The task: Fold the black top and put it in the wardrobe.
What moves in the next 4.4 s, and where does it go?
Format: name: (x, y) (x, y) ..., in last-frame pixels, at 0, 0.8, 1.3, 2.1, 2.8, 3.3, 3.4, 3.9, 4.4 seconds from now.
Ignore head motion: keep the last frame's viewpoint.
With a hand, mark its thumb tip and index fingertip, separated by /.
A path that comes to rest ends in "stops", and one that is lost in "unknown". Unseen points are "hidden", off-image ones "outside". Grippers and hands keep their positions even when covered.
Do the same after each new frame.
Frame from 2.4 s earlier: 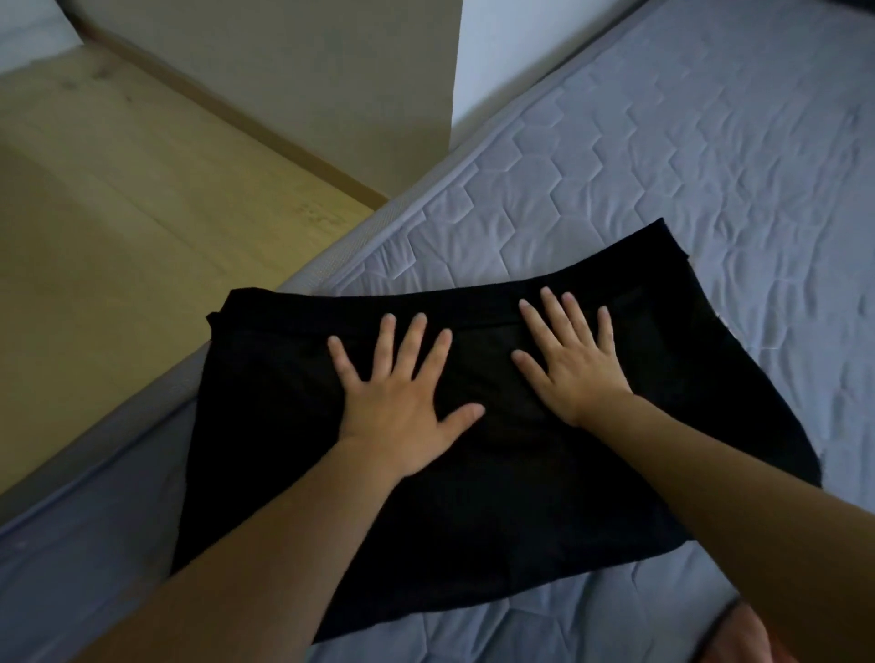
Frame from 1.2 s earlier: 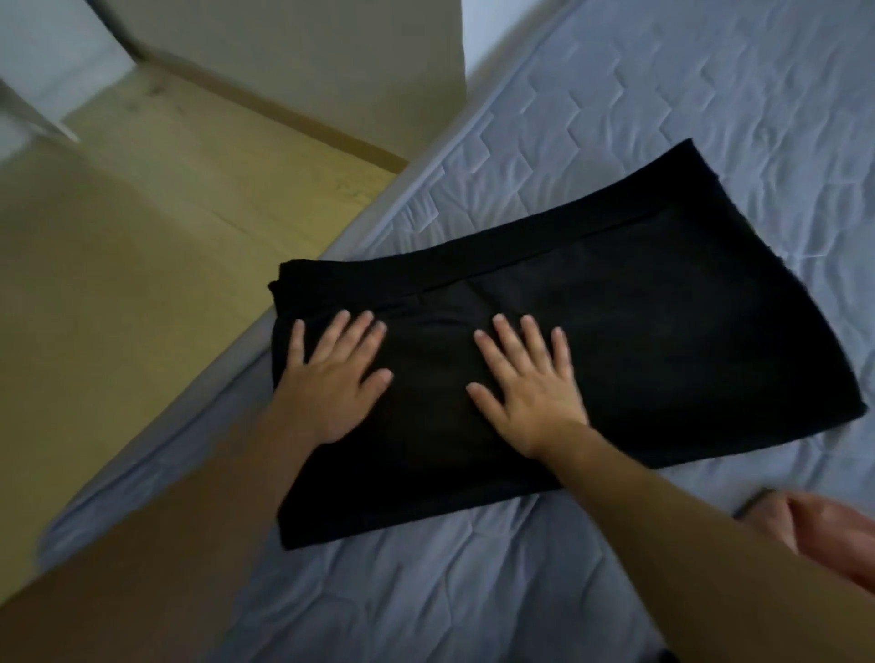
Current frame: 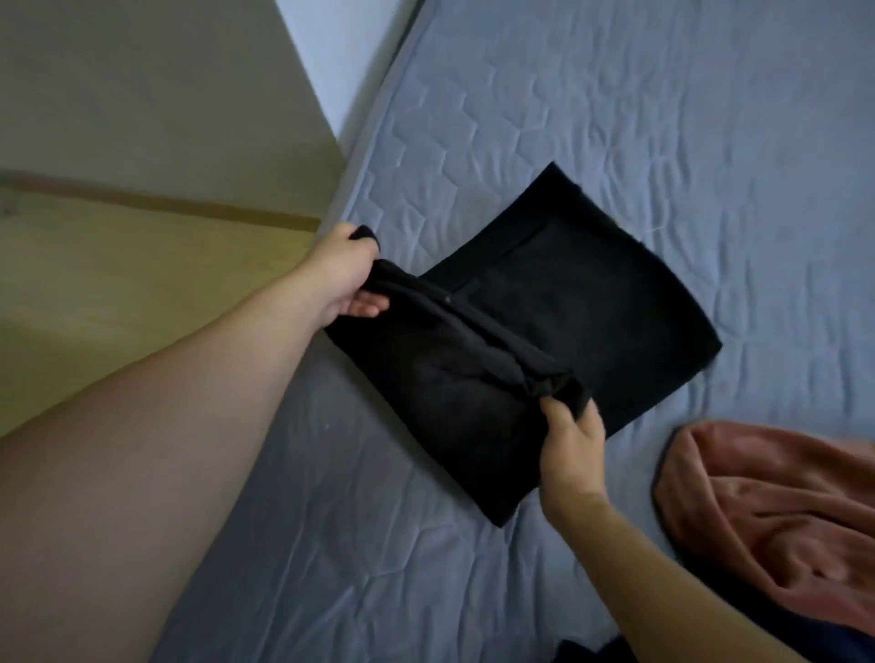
black top: (526, 349) (558, 344) (576, 322) (559, 340) (511, 435) (489, 455) (483, 460) hidden hidden
left hand: (371, 255)/(379, 246) (571, 226)/(535, 205) (599, 181)/(566, 171) (582, 210)/(525, 203) (400, 369)/(389, 406) (389, 434)/(371, 462) (368, 436)/(352, 463) unknown
right hand: (541, 398)/(536, 376) (678, 334)/(693, 346) (715, 327)/(704, 341) (694, 327)/(700, 339) (598, 365)/(604, 378) (542, 401)/(572, 423) (537, 402)/(572, 427) unknown

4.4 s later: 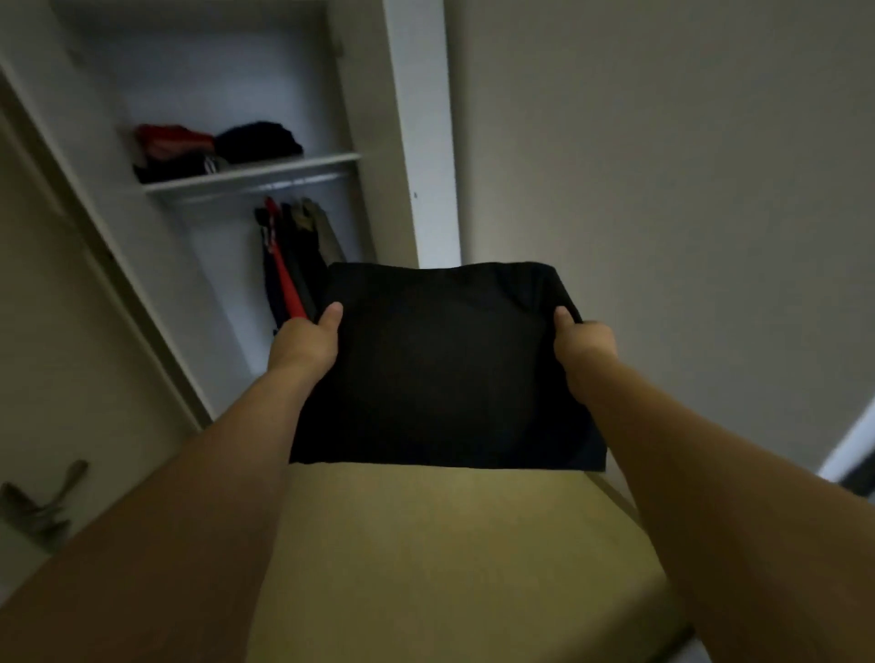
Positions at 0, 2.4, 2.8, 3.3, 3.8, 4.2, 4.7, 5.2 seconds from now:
black top: (448, 366) (266, 152) stops
left hand: (332, 300)/(306, 328) (230, 154)/(224, 158) (257, 152)/(249, 155) (290, 136)/(288, 129) (364, 155)/(368, 139) (437, 188)/(445, 170) (532, 261)/(546, 240) (654, 368)/(667, 342)
right hand: (558, 308)/(562, 339) (298, 148)/(307, 143) (280, 152)/(284, 151) (325, 144)/(334, 134) (391, 173)/(404, 161) (463, 206)/(482, 193) (584, 313)/(616, 299) (750, 451)/(798, 438)

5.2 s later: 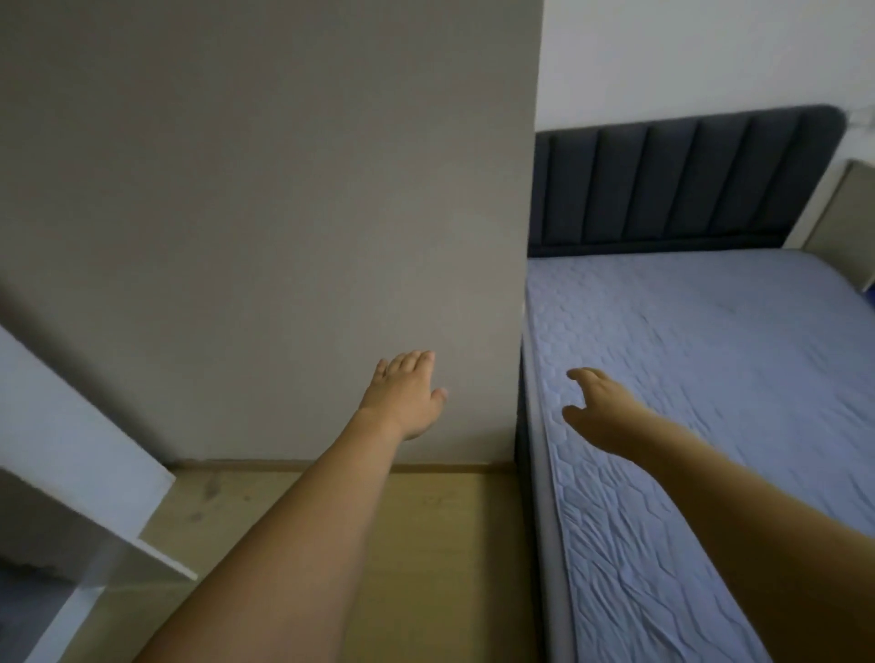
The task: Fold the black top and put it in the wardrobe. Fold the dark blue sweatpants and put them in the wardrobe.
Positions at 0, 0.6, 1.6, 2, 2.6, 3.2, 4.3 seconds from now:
dark blue sweatpants with white stripes: hidden outside outside (860, 636) outside hidden hidden
left hand: (443, 384)/(428, 346) (687, 465)/(654, 435) outside (720, 585)/(733, 581) (736, 409)/(685, 464) unknown
right hand: (561, 405)/(569, 366) (843, 493)/(829, 464) outside (800, 653)/(763, 576) (698, 496)/(688, 502) outside unknown

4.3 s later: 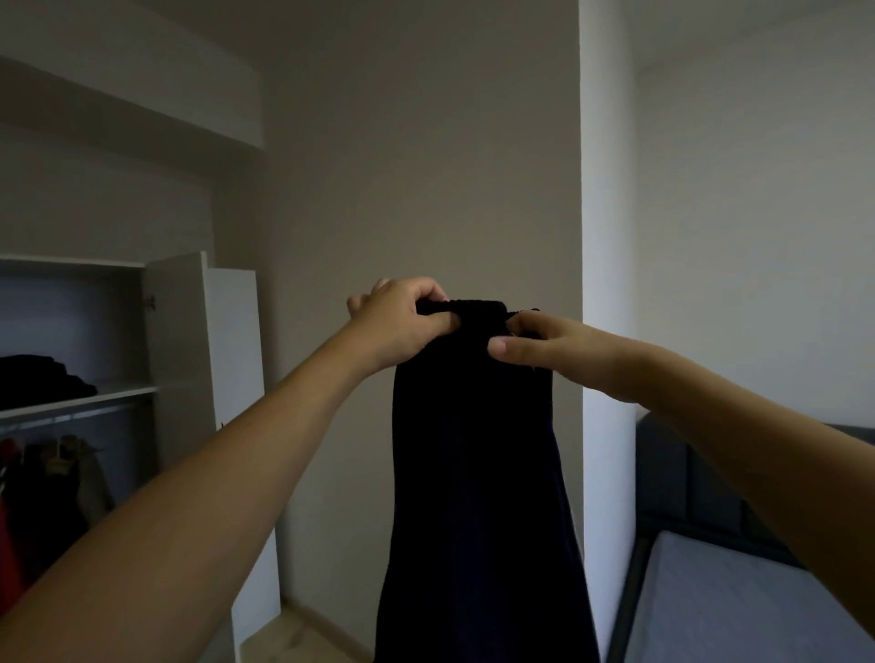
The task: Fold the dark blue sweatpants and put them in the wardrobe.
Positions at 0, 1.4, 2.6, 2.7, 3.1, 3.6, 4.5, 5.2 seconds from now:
dark blue sweatpants with white stripes: (479, 519) (480, 599) outside outside outside outside outside outside
left hand: (461, 305)/(447, 311) (438, 401)/(443, 409) outside outside outside outside outside outside
right hand: (487, 348)/(484, 347) (478, 434)/(477, 428) outside outside outside outside outside outside

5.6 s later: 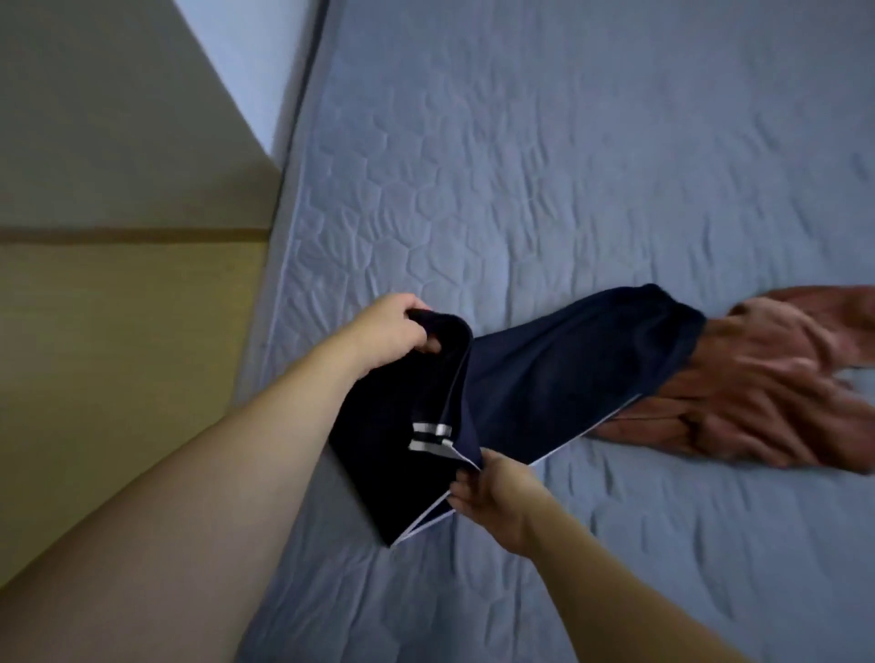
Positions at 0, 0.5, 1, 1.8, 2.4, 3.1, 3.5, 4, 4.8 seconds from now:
dark blue sweatpants with white stripes: (513, 396) (579, 370) (552, 380) (395, 431) (452, 415) (443, 411) (186, 350) hidden hidden
left hand: (423, 345)/(436, 331) (653, 250)/(632, 247) (472, 368)/(444, 355) (250, 431)/(239, 444) (428, 339)/(448, 337) (446, 329)/(429, 346) outside/(74, 263) unknown
right hand: (473, 476)/(451, 456) (702, 349)/(688, 350) (563, 416)/(573, 417) (293, 533)/(279, 542) (503, 488)/(486, 468) (491, 385)/(476, 398) (204, 245)/(229, 282) unknown

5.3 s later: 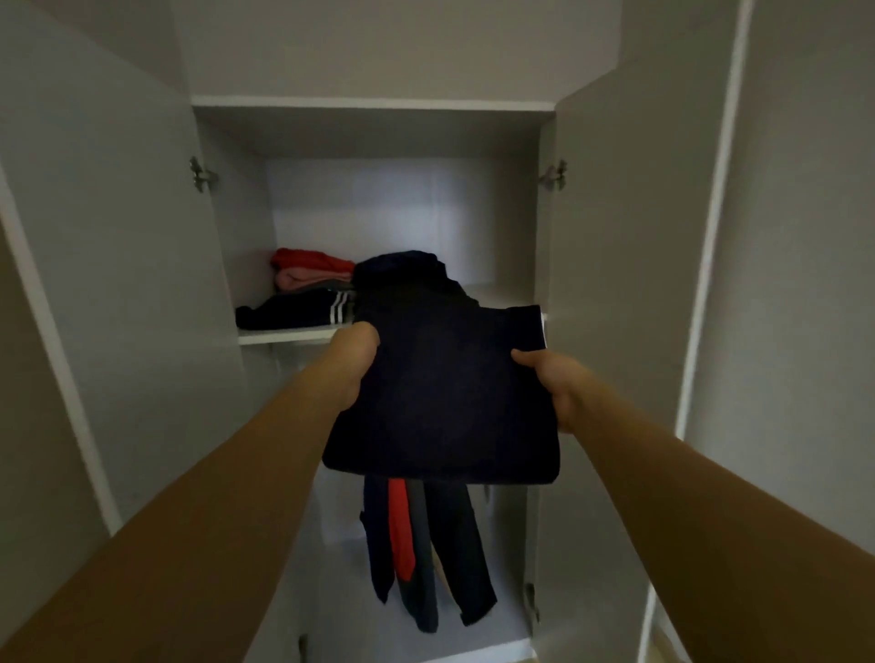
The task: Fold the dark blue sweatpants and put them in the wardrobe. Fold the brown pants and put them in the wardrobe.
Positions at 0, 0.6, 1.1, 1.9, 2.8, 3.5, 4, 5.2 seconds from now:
dark blue sweatpants with white stripes: (448, 394) (405, 253) (418, 300) (436, 288) (436, 288) hidden hidden hidden
left hand: (374, 347)/(389, 346) (367, 237)/(372, 237) (384, 278)/(379, 276) (420, 250)/(411, 246) (700, 380)/(698, 348) unknown
right hand: (505, 357)/(499, 368) (438, 233)/(433, 244) (444, 287)/(444, 295) (473, 264)/(480, 255) (805, 458)/(848, 422) unknown

